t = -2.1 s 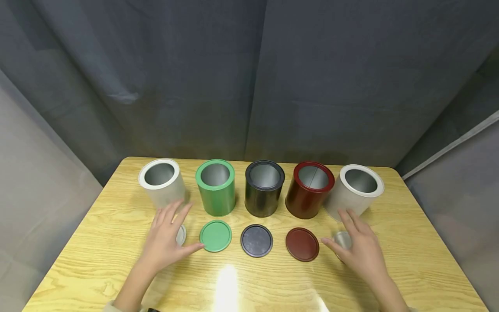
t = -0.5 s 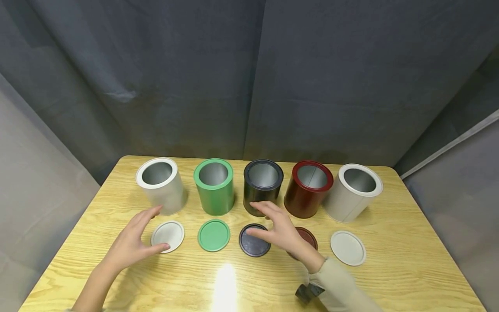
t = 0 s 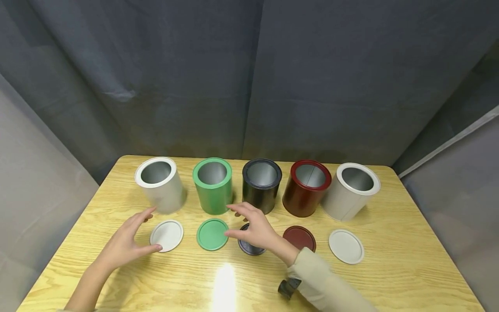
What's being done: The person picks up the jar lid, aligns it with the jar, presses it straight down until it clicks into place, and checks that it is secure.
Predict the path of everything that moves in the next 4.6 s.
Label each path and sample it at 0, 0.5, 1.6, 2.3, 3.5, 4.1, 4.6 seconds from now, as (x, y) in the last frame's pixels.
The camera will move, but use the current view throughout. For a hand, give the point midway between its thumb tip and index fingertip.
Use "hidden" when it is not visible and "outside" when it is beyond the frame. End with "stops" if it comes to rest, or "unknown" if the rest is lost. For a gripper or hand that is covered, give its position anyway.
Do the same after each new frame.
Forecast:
right hand: (234, 218) (215, 221) (185, 231) (186, 233) (185, 232) (182, 229) (181, 227)

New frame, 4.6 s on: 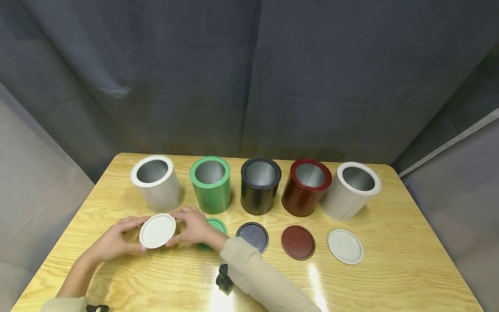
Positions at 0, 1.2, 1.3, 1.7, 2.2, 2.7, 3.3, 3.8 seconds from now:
white round lid: (157, 231) (152, 213) (151, 212) (147, 207) (145, 199) (142, 189) (142, 176) (142, 169)
left hand: (159, 231) (149, 216) (148, 215) (146, 211) (142, 202) (141, 192) (140, 179) (141, 172)
right hand: (177, 227) (173, 212) (172, 210) (168, 205) (165, 198) (164, 189) (162, 177) (162, 170)

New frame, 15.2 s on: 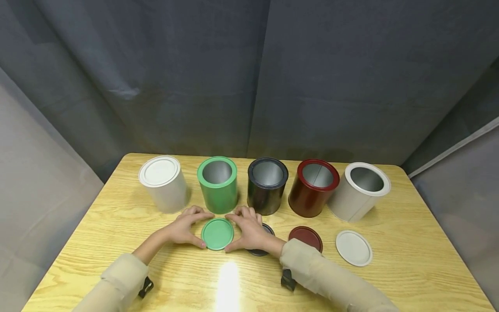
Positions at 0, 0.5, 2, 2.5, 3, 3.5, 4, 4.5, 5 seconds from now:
green round lid: (218, 234) (218, 234) (215, 228) (217, 226) (218, 225) (216, 225) (214, 220) (211, 214) (211, 207)
left hand: (219, 228) (219, 230) (218, 225) (217, 224) (216, 223) (213, 221) (211, 218) (209, 213) (209, 207)
right hand: (233, 230) (233, 230) (232, 225) (233, 224) (233, 223) (232, 222) (231, 217) (230, 212) (230, 206)

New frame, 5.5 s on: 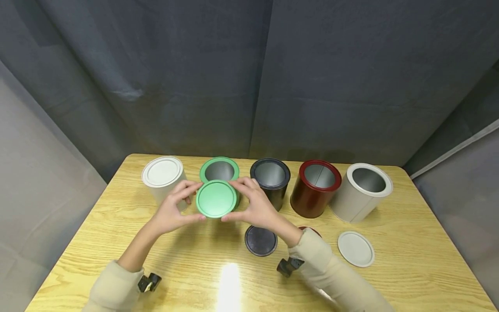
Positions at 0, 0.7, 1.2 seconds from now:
green round lid: (216, 198) (217, 186) (217, 174)
left hand: (212, 200) (213, 187) (215, 176)
right hand: (232, 199) (233, 186) (233, 175)

